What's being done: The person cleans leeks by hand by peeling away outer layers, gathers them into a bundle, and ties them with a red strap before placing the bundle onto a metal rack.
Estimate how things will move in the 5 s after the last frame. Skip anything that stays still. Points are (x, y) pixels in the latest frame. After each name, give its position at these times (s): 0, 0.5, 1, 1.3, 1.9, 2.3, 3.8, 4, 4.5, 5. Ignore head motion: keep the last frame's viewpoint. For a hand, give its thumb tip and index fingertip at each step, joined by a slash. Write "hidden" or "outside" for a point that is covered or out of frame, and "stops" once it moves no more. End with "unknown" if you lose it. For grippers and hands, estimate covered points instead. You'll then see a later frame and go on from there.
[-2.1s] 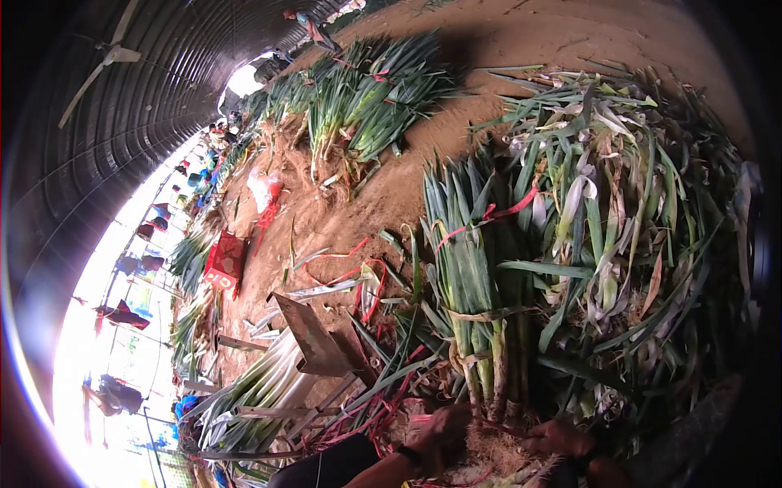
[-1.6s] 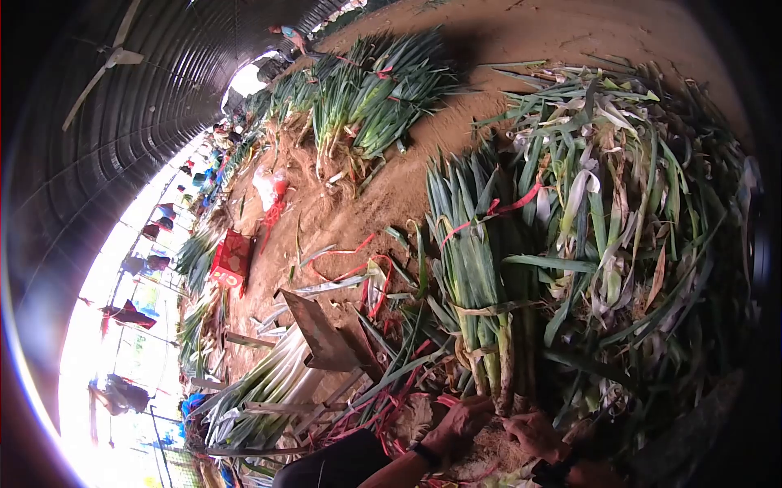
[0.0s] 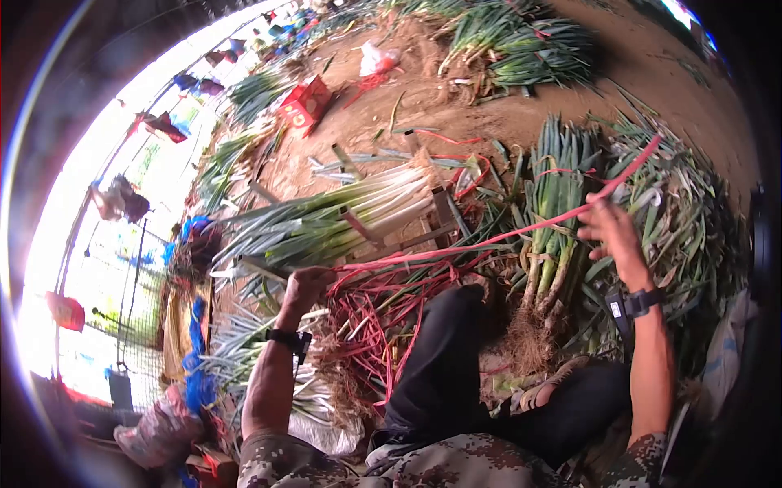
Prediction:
red plastic strap: (572, 172) (572, 172) (572, 172) (572, 172) (586, 179) (582, 163) (568, 181) stops
left hand: (332, 275)/(334, 276) (381, 238)/(386, 233) (509, 168)/(517, 169) (530, 167)/(537, 170) (543, 144)/(545, 150) (567, 167)/(567, 171) (565, 179)/(562, 174) (565, 176)/(564, 173) (544, 156)/(547, 161) (561, 181)/(558, 189)
right hand: (607, 203)/(596, 200) (565, 243)/(562, 245) (569, 261)/(571, 267) (592, 207)/(590, 212) (599, 182)/(601, 186) (588, 163)/(584, 171) (551, 193)/(556, 197) (550, 190)/(555, 195) (552, 191)/(557, 195) (557, 195)/(559, 200)

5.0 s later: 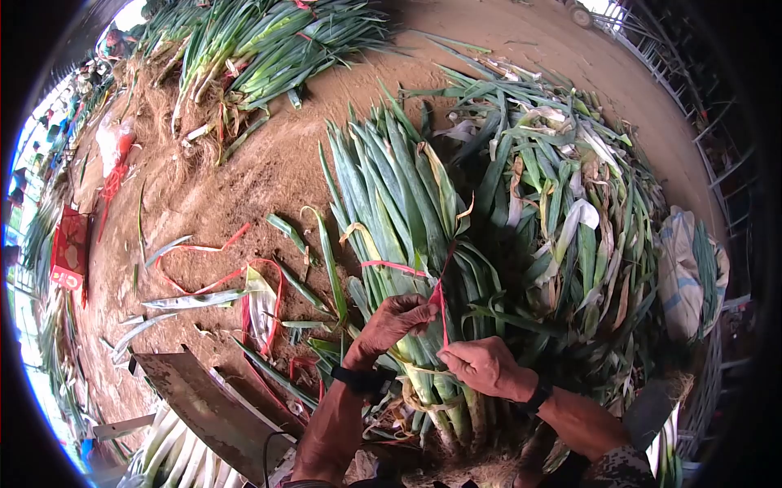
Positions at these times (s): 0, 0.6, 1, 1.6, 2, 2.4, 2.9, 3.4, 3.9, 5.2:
red plastic strap: (436, 290) (398, 268) (414, 332) (405, 306) (455, 233) (318, 405) (359, 442) outside hidden hidden
loose green leek leaf: hidden (382, 235) (361, 247) (363, 301) (399, 285) (410, 303) (404, 372) outside hidden outside
left hand: (434, 306)/(433, 321) (447, 281)/(437, 274) (422, 292)/(417, 288) (366, 322)/(364, 320) (356, 322)/(356, 320) (376, 354)/(371, 361) (365, 461)/(354, 462) outside unknown
right hand: (445, 358)/(450, 357) (432, 360)/(433, 357) (429, 295)/(427, 277) (458, 290)/(473, 283) (490, 269)/(502, 285) (518, 230)/(504, 236) (578, 344)/(569, 326) outside outside unknown

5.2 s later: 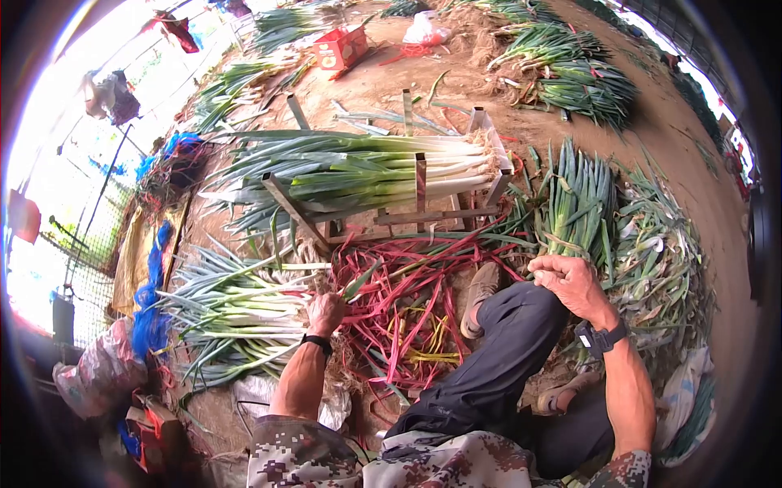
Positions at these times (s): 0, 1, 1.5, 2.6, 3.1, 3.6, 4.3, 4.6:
long green leek: hidden hidden hidden (660, 279) (602, 260) (593, 265) (652, 233) (694, 225)
loose green leek leaf: (357, 284) (388, 285) (416, 286) hidden hidden hidden hidden hidden
left hand: (340, 300)/(337, 306) (346, 318)/(338, 328) (378, 288)/(380, 301) (663, 198)/(661, 213) (631, 192)/(636, 209) (627, 195)/(628, 211) (640, 206)/(640, 219) (649, 217)/(648, 229)
right hand: (541, 274)/(536, 268) (507, 290)/(501, 285) (486, 306)/(476, 277) (665, 315)/(663, 308) (575, 307)/(572, 308) (568, 304)/(567, 310) (628, 273)/(621, 278) (669, 277)/(657, 283)

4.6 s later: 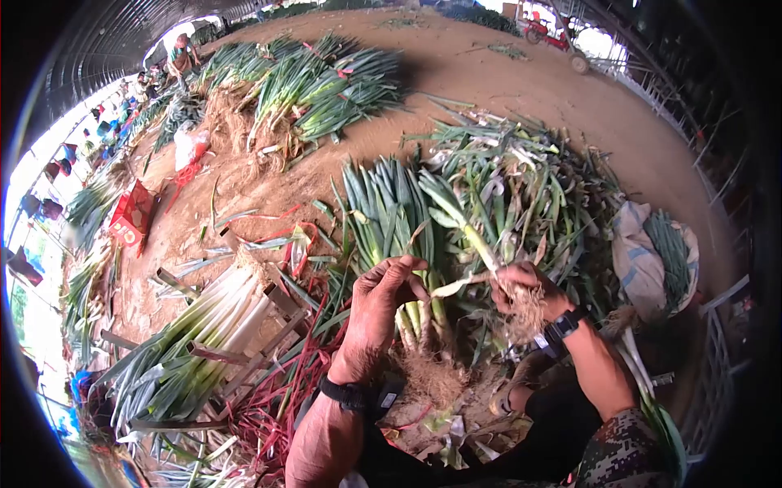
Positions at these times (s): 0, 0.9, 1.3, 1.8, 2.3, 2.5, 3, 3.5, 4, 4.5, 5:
long green leek: (472, 234) (418, 265) (400, 284) (353, 296) (286, 281) (327, 286) (255, 271) (292, 274) (330, 271) (329, 278) (308, 276)
outer leek leaf: hidden (472, 212) (471, 236) (419, 242) (415, 349) (429, 385) (456, 399) hidden hidden hidden hidden
left hand: (404, 260)/(420, 265) (431, 247)/(459, 247) (413, 271)/(435, 255) (324, 250)/(363, 254) (254, 247)/(289, 242) (298, 261)/(331, 264) (220, 257)/(252, 244) (244, 252)/(279, 233) (307, 257)/(345, 239) (321, 263)/(331, 239) (275, 257)/(306, 240)
right hand: (505, 272)/(494, 288) (470, 390)/(468, 375) (436, 322)/(433, 315) (430, 308)/(423, 303) (445, 400)/(451, 390) (448, 416)/(456, 410) (484, 399)/(487, 400) (444, 350)/(439, 336) (390, 322)/(395, 305) (407, 313)/(404, 311) (429, 307)/(421, 305)

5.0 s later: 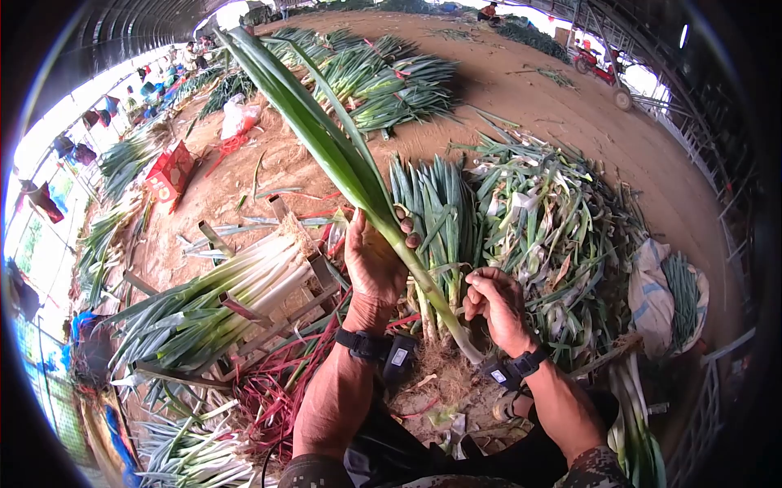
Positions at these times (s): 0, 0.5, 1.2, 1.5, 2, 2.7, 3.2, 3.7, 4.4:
long green leek: (389, 229) (420, 238) (424, 244) (448, 248) (454, 254) (435, 247) (372, 240) (359, 243) (299, 248)
outer leek leaf: hidden hidden hidden hidden (468, 176) (506, 238) (474, 250) (458, 330) (435, 413)
left hand: (356, 211)/(387, 201) (387, 217)/(420, 206) (383, 213)/(419, 200) (420, 221)/(452, 213) (451, 236)/(456, 224) (407, 222)/(437, 222) (337, 214)/(362, 205) (327, 214)/(356, 201) (267, 226)/(283, 203)
right hand: (476, 281)/(467, 280) (459, 281)/(455, 280) (463, 300)/(462, 290) (462, 269)/(457, 266) (466, 275)/(460, 277) (479, 279)/(468, 275) (491, 339)/(482, 348) (501, 409)/(505, 407) (475, 358)/(469, 347)

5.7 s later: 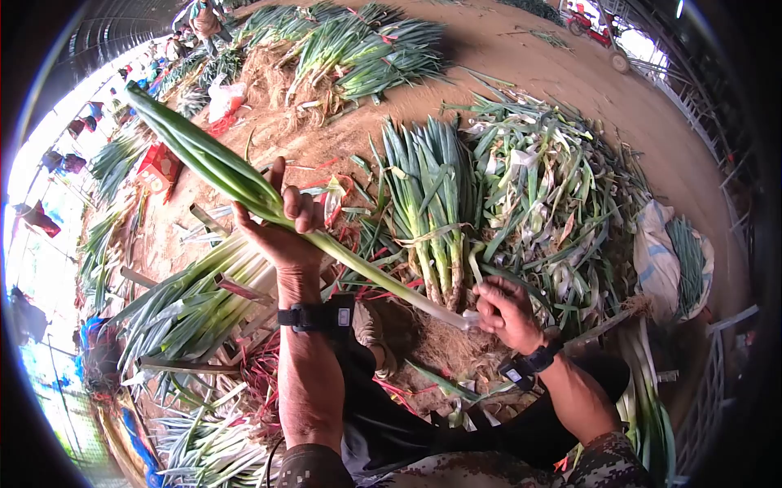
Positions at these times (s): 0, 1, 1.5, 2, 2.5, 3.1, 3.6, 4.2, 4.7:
long green leek: (299, 227) (297, 228) (314, 219) (348, 214) (358, 223) (315, 222) (348, 213) (309, 212) (310, 209)
left hand: (235, 203)/(286, 159) (233, 201)/(291, 152) (249, 197)/(302, 155) (286, 188)/(343, 151) (292, 190)/(356, 154) (257, 197)/(314, 162) (292, 181)/(353, 153) (259, 186)/(295, 171) (263, 186)/(289, 176)
right hand: (485, 288)/(480, 293) (481, 333)/(486, 336) (479, 283)/(473, 276) (420, 274)/(420, 262) (430, 265)/(430, 264) (503, 310)/(507, 313) (429, 297)/(432, 285) (498, 316)/(503, 311) (470, 319)/(471, 301)

